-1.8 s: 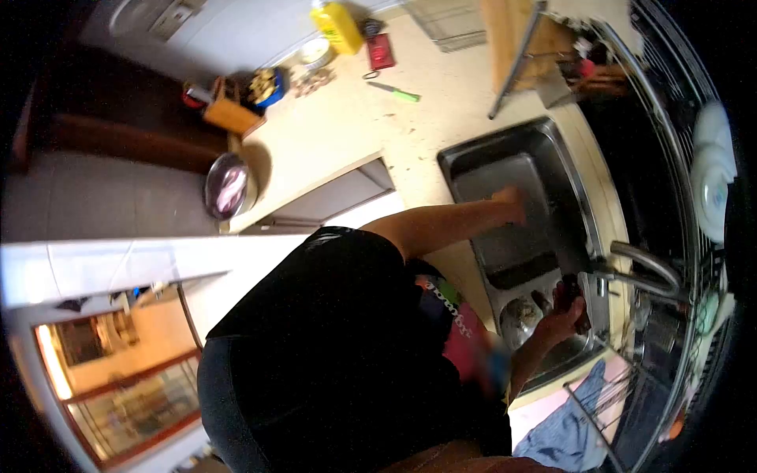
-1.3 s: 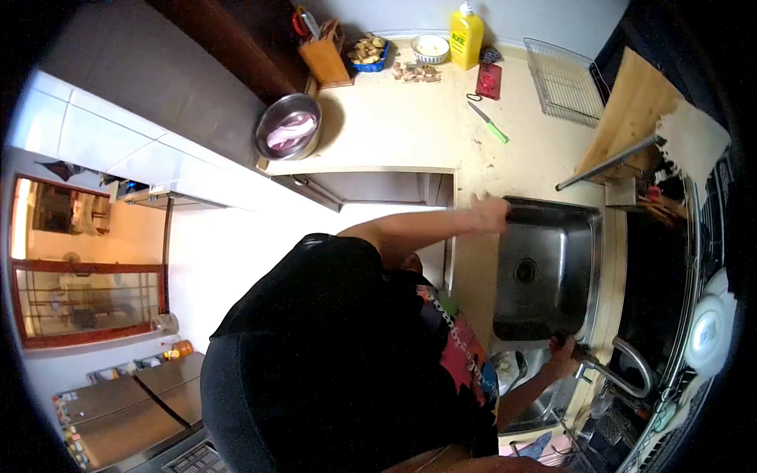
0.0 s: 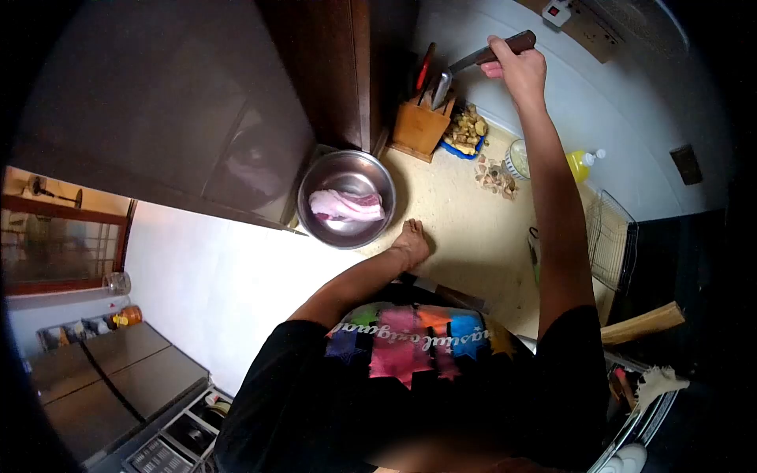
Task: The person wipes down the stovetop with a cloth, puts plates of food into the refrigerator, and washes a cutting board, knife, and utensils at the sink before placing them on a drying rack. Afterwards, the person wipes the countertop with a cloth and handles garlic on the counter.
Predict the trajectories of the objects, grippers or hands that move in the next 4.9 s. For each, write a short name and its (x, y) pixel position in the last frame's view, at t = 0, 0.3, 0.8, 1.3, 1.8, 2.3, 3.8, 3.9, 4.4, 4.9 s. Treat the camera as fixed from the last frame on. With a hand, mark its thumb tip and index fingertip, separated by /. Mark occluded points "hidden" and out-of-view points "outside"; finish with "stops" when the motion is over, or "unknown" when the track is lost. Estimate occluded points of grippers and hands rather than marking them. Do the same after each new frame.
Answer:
cleaver with dark brown handle: (479, 57) (463, 49) (442, 60) (432, 72) hidden hidden hidden hidden hidden hidden
long steel ladle: (476, 449) (476, 449) (476, 449) (476, 449) (476, 449) (476, 449) (549, 345) (550, 347) (540, 358) (536, 357)
steel faucet lever: (521, 465) (521, 465) (521, 465) (521, 465) (521, 465) (521, 465) (521, 465) (569, 414) (562, 410) (571, 415)
left hand: (416, 249)/(419, 233) (417, 247)/(420, 229) (412, 258)/(422, 230) (415, 249)/(420, 233) (417, 254)/(423, 234) (405, 259)/(415, 236) (576, 377)/(566, 380) (578, 379)/(567, 381) (572, 385)/(561, 387) (564, 386)/(557, 384)
right hand: (492, 39)/(493, 52) (465, 27)/(471, 44) (437, 44)/(447, 52) (425, 82)/(441, 63) (447, 130)/(460, 116) (499, 380)/(501, 377) (557, 406)/(556, 408) (570, 411)/(568, 416) (571, 409)/(564, 410) (582, 387)/(585, 381)

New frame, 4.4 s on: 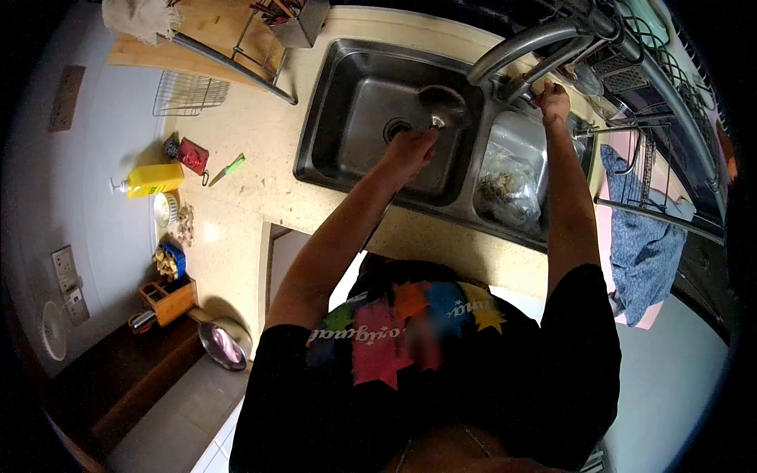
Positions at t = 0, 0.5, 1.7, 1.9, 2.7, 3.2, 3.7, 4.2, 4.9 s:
long steel ladle: (433, 128) (435, 127) (427, 134) (426, 134) (439, 131) (428, 130) (435, 130) (442, 113) (419, 142)
left hand: (434, 130)/(428, 157) (442, 136)/(435, 150) (395, 181)/(389, 181) (394, 176)/(387, 172) (429, 168)/(426, 184) (389, 179)/(386, 176) (417, 176)/(415, 189) (442, 143)/(445, 156) (417, 188)/(406, 181)
right hand: (543, 80)/(545, 90) (443, 109)/(439, 94) (465, 106)/(462, 99) (446, 111)/(437, 108) (449, 103)/(445, 97) (445, 109)/(442, 104) (457, 88)/(458, 84) (470, 124)/(464, 127) (475, 141)/(477, 131)

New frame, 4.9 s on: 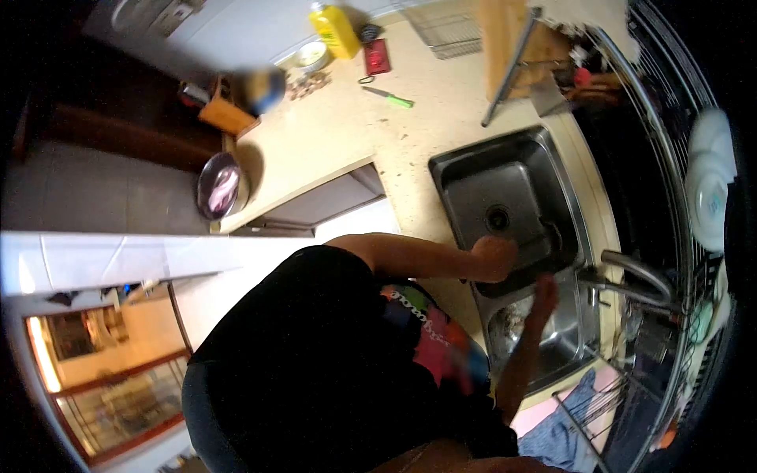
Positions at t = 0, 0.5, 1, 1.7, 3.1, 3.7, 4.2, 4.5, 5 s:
long steel ladle: (532, 246) (518, 230) (513, 244) hidden (710, 127) (520, 249) (575, 193) (596, 196) (599, 177)
left hand: (499, 268)/(497, 256) (469, 258)/(479, 223) (395, 220)/(398, 204) (380, 218)/(386, 205) (389, 199)/(395, 174) (501, 244)/(505, 231) (561, 198)/(559, 188) (586, 202)/(583, 193) (583, 183)/(581, 176)
right hand: (544, 281)/(550, 277) (519, 240)/(508, 234) (515, 267)/(508, 269) (703, 242)/(706, 227) (709, 256)/(722, 236) (552, 290)/(560, 267) (596, 311)/(582, 313) (630, 260)/(626, 252) (692, 231)/(696, 214)

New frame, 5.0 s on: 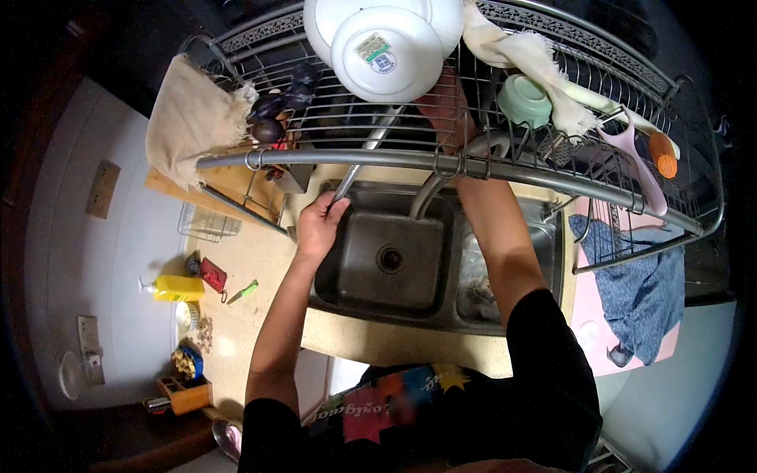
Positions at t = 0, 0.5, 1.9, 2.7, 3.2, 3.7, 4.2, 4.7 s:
long steel ladle: (349, 180) (360, 170) (353, 136) (365, 137) (367, 138) (380, 157) (414, 251) (422, 253)
left hand: (345, 204)/(342, 199) (365, 178)/(360, 173) (351, 143)/(346, 137) (361, 148)/(354, 136) (364, 153)/(356, 145) (370, 182)/(364, 175) (410, 266)/(405, 255) (345, 302)/(323, 277)
right hand: (442, 69)/(426, 57) (454, 63)/(431, 57) (459, 61)/(439, 60) (458, 59)/(441, 57) (457, 65)/(443, 57) (453, 90)/(435, 83) (445, 209)/(438, 213) (428, 188)/(424, 187)

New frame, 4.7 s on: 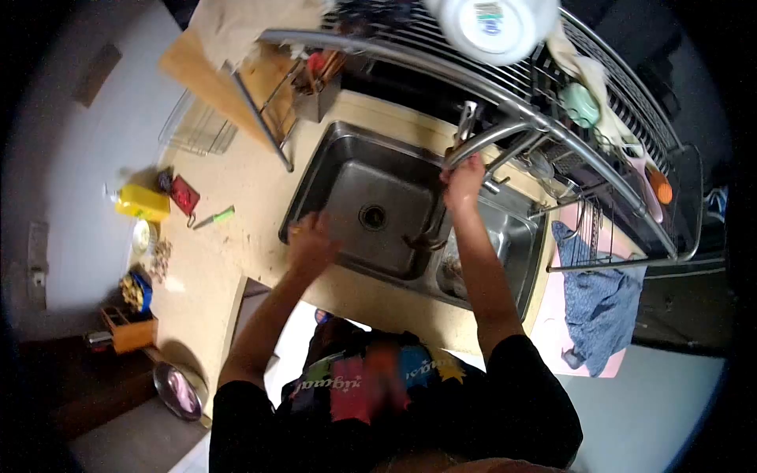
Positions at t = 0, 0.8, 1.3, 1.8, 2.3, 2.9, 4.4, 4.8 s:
long steel ladle: (440, 207) (373, 126) (386, 112) (383, 99) (392, 96) (386, 208) hidden hidden
left hand: (340, 243)/(323, 211) (271, 270)/(249, 241) (265, 258)/(249, 240) (268, 265)/(248, 241) (265, 263)/(251, 241) (273, 267)/(253, 239) unknown
right hand: (463, 148)/(459, 146) (389, 58)/(380, 64) (410, 38)/(394, 49) (432, 40)/(407, 47) (445, 34)/(423, 37) (408, 142)/(392, 157) unknown

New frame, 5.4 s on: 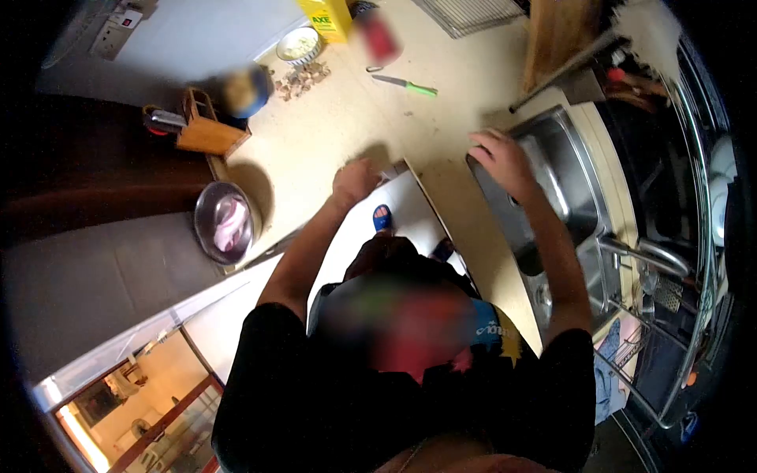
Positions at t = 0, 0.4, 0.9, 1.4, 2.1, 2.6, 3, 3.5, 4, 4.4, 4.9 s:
small green-handled knife: (406, 84) (412, 90) (280, 144) (292, 159) (282, 169) (273, 166) (268, 159) (265, 157) (248, 161) (255, 159) (260, 148)
left hand: (378, 179)/(370, 168) (343, 160)/(336, 149) (278, 133)/(284, 134) (293, 146)/(299, 150) (282, 161)/(286, 164) (275, 161)/(277, 163) (272, 158)/(274, 161) (269, 155)/(271, 159) (245, 158)/(244, 155) (258, 146)/(259, 142) (258, 147)/(251, 142)
right hand: (476, 149)/(474, 136) (419, 104)/(421, 87) (334, 145)/(341, 120) (444, 156)/(458, 143) (516, 158)/(532, 146) (324, 137)/(325, 112) (438, 83)/(458, 69) (483, 128)/(507, 122) (516, 201)/(525, 204) (510, 205)/(510, 191) (513, 212)/(523, 202)

